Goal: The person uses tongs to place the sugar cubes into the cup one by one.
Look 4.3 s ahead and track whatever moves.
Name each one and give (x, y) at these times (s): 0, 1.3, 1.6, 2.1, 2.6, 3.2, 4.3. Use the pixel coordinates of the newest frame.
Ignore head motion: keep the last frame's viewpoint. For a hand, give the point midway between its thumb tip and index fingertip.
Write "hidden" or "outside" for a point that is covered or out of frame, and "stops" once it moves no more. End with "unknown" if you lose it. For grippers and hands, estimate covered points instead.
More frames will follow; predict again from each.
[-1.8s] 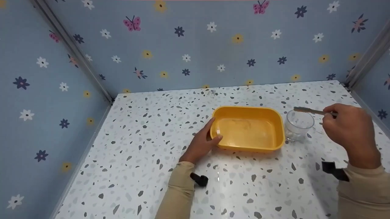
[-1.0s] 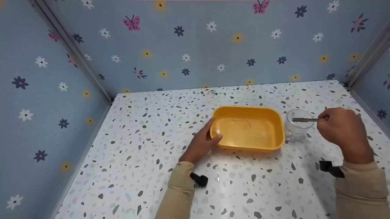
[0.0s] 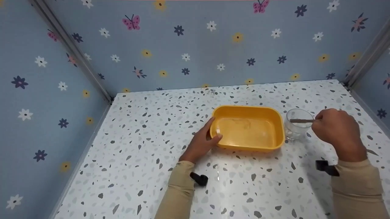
metal tongs: (307, 121) (299, 112) (289, 114) (276, 120) (269, 123) (259, 128) (252, 132)
right hand: (313, 122) (307, 114) (296, 116) (283, 120) (274, 123) (262, 127) (252, 130)

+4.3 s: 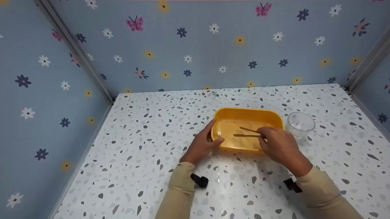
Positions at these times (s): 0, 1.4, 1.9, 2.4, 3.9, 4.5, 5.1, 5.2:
metal tongs: (253, 134) (237, 136) (234, 135) (234, 135) (250, 128) (265, 128) (281, 125) (285, 125)
white sugar cube: (219, 133) (219, 133) (219, 133) (219, 133) (236, 126) (250, 123) (266, 119) (270, 118)
right hand: (253, 132) (237, 135) (235, 133) (235, 133) (254, 128) (269, 127) (286, 125) (290, 125)

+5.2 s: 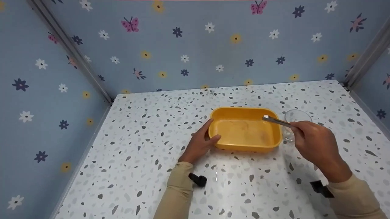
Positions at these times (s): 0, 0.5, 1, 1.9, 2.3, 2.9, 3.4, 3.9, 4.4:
metal tongs: (282, 123) (293, 120) (290, 127) (277, 134) (276, 135) (273, 135) (283, 128) (296, 122) (306, 124)
white sugar cube: (266, 117) (274, 117) (267, 131) (267, 131) (267, 130) (263, 131) (272, 121) (284, 115) (294, 119)
right hand: (286, 123) (298, 120) (294, 126) (278, 134) (277, 138) (273, 135) (283, 128) (300, 124) (311, 125)

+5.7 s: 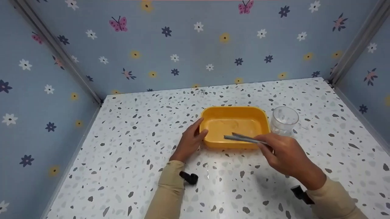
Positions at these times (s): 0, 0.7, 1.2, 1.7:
metal tongs: (246, 139) (238, 154) (235, 161) (233, 162)
right hand: (251, 140) (240, 153) (236, 160) (234, 162)

